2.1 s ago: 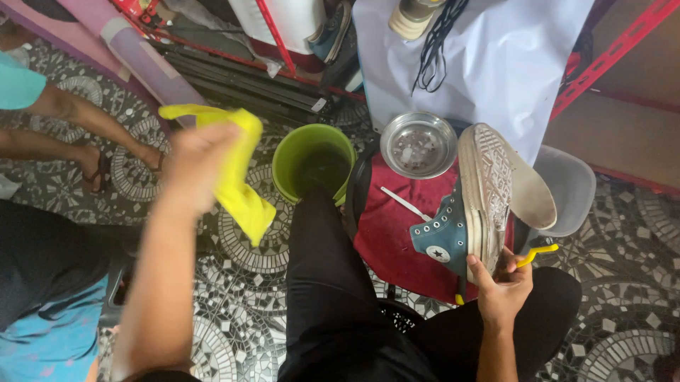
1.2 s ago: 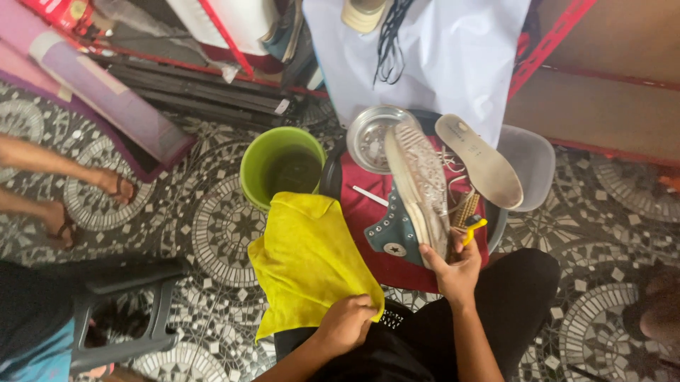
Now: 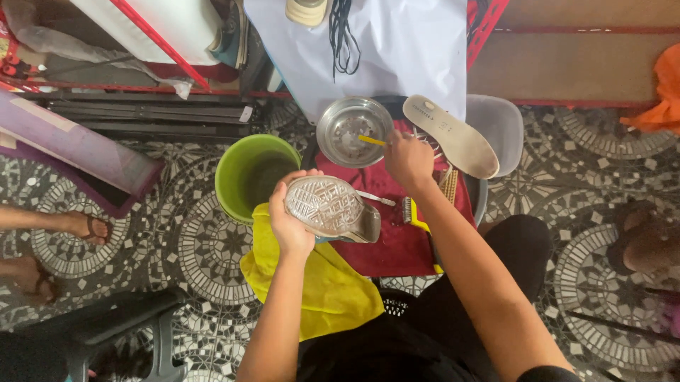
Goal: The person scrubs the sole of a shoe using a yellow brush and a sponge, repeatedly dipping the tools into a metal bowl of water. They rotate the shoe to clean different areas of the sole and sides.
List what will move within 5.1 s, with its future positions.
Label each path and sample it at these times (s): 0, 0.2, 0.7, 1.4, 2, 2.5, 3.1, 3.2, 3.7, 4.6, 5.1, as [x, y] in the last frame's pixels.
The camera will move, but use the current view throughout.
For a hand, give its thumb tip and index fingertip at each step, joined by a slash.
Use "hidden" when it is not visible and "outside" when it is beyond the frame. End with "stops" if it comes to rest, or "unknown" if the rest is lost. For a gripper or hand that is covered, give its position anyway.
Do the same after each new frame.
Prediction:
thin yellow brush: [378, 142] [375, 142] [379, 203] [362, 222] [358, 225] [378, 215] [393, 223] [367, 223] [409, 218] [383, 212] [385, 206]
left hand: [282, 184]/[304, 172] [273, 192]/[295, 179] [269, 195]/[290, 183] [263, 204]/[282, 189] [264, 207]/[281, 191] [267, 207]/[285, 191] [265, 207]/[283, 191] [268, 205]/[285, 189] [260, 212]/[278, 195] [264, 217]/[280, 198] [268, 226]/[283, 207]
right hand: [388, 148]/[393, 145] [387, 149]/[387, 149] [389, 207]/[385, 209] [371, 224]/[370, 230] [365, 227]/[368, 233] [384, 212]/[389, 221] [399, 221]/[404, 229] [376, 223]/[380, 232] [420, 220]/[425, 226] [391, 213]/[396, 220] [394, 207]/[401, 215]

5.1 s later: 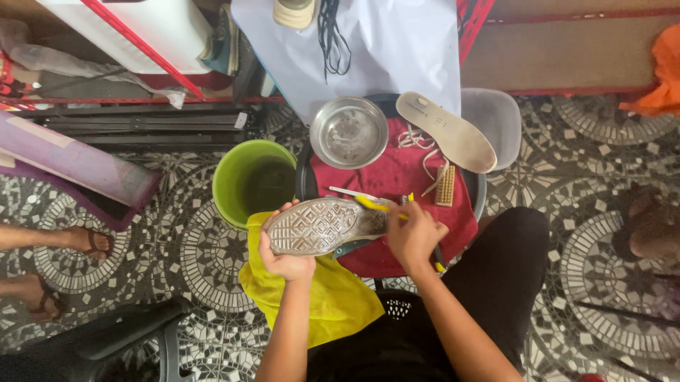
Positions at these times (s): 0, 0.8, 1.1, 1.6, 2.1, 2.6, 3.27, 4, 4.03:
thin yellow brush: [380, 208] [367, 212] [386, 210] [375, 213] [397, 208] [405, 215] [408, 223] [399, 212] [398, 210]
right hand: [390, 209]/[397, 216] [375, 214]/[382, 219] [396, 211]/[403, 217] [387, 216]/[392, 220] [407, 211]/[412, 216] [415, 217]/[422, 225] [418, 229]/[423, 237] [405, 219]/[413, 230] [405, 220]/[414, 230]

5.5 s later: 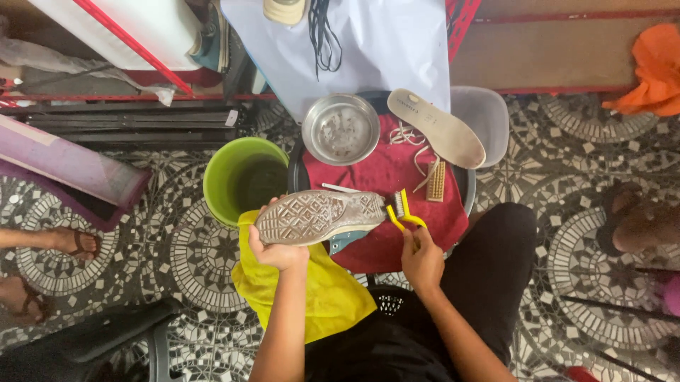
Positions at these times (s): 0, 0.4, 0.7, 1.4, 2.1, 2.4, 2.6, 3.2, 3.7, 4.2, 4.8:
thin yellow brush: [397, 223] [388, 227] [393, 228] [374, 216] [353, 230] [353, 220] [357, 214] [354, 224] [358, 232] [357, 217] [350, 215]
left hand: [250, 228]/[264, 209] [249, 226]/[265, 207] [251, 228]/[266, 210] [256, 226]/[269, 206] [258, 227]/[272, 205] [259, 225]/[272, 203] [265, 226]/[278, 205] stops
right hand: [407, 232]/[411, 245] [395, 240]/[401, 249] [402, 236]/[407, 248] [385, 225]/[392, 234] [365, 239]/[371, 255] [366, 228]/[373, 246] [370, 220]/[376, 237] [365, 233]/[372, 253] [372, 239]/[374, 258] [366, 228]/[373, 236] [362, 226]/[367, 235]

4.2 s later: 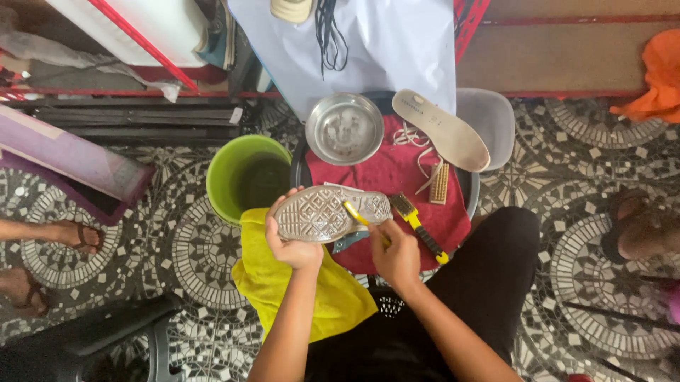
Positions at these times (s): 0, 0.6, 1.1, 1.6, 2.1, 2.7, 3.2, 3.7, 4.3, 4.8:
teal high-top sneaker: [329, 214] [330, 217] [328, 217] [330, 215] [344, 220] [371, 216] [372, 209] [377, 208] stops
thin yellow brush: [359, 218] [352, 216] [375, 212] [365, 214] [390, 195] [389, 201] [390, 201] [386, 202] [406, 176] [408, 175]
left hand: [268, 220]/[282, 198] [268, 222]/[283, 201] [270, 223]/[283, 202] [272, 223]/[290, 198] [301, 201]/[337, 190] [327, 203]/[391, 184] [324, 202]/[393, 177] [328, 200]/[395, 176] [328, 201]/[388, 175] [333, 197]/[394, 170]
right hand: [368, 229]/[375, 238] [364, 227]/[368, 236] [385, 222]/[391, 230] [378, 222]/[382, 237] [391, 191]/[396, 197] [390, 192]/[410, 199] [392, 191]/[409, 200] [392, 194]/[406, 200] [409, 169]/[424, 178] [413, 168]/[428, 177]

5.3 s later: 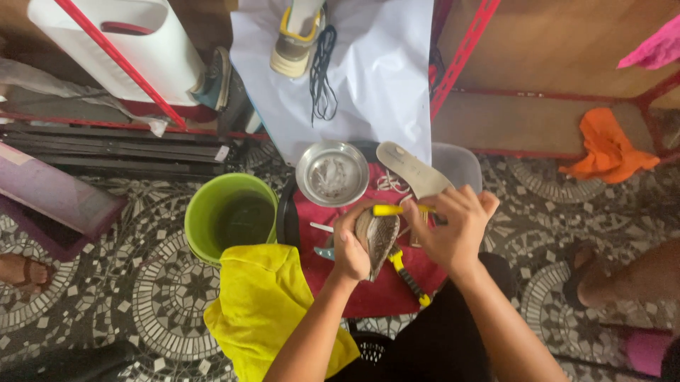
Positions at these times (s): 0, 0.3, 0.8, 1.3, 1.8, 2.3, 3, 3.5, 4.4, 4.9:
teal high-top sneaker: [375, 241] [373, 242] [373, 241] [377, 243] [370, 242] [367, 240] [362, 240] [357, 241] [353, 240] [347, 238]
thin yellow brush: [399, 210] [383, 229] [390, 231] [389, 235] [384, 235] [395, 218] [391, 221] [379, 212] [383, 232] [371, 229]
left hand: [336, 231]/[389, 208] [334, 235]/[391, 208] [333, 238]/[388, 209] [344, 233]/[392, 211] [328, 229]/[381, 206] [326, 220]/[374, 202] [321, 217]/[365, 205] [316, 218]/[354, 207] [306, 217]/[350, 204] [301, 214]/[345, 201]
right hand: [404, 202]/[418, 210] [389, 218]/[404, 228] [395, 223]/[407, 232] [394, 225]/[406, 234] [388, 227]/[399, 235] [402, 211]/[399, 224] [396, 214]/[395, 223] [383, 207]/[384, 215] [388, 226]/[387, 233] [372, 223]/[376, 233]

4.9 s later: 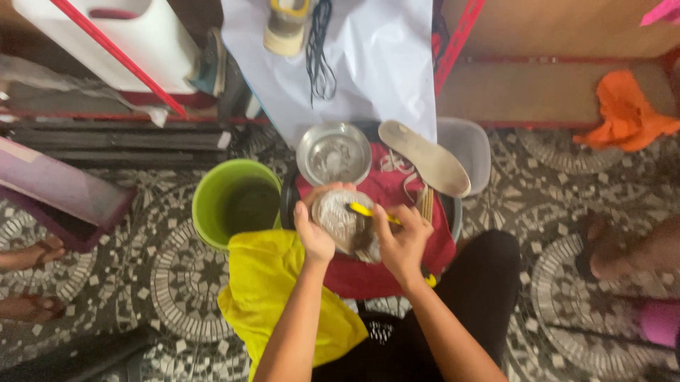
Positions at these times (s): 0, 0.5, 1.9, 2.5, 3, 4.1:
teal high-top sneaker: [346, 224] [352, 224] [302, 256] [317, 258] [332, 259] [354, 289]
thin yellow brush: [371, 213] [362, 208] [373, 263] stops
wide yellow brush with black grip: [429, 279] hidden [406, 245] [357, 167] [355, 161] [379, 179]
left hand: [298, 202]/[343, 186] [301, 205]/[351, 187] [229, 213]/[269, 207] [263, 206]/[296, 206] [305, 187]/[332, 198] [347, 208]/[371, 222]
right hand: [372, 208]/[377, 218] [368, 203]/[377, 211] [406, 261]/[414, 253] [362, 176]/[362, 162] [359, 174]/[358, 157] [384, 167]/[382, 181]

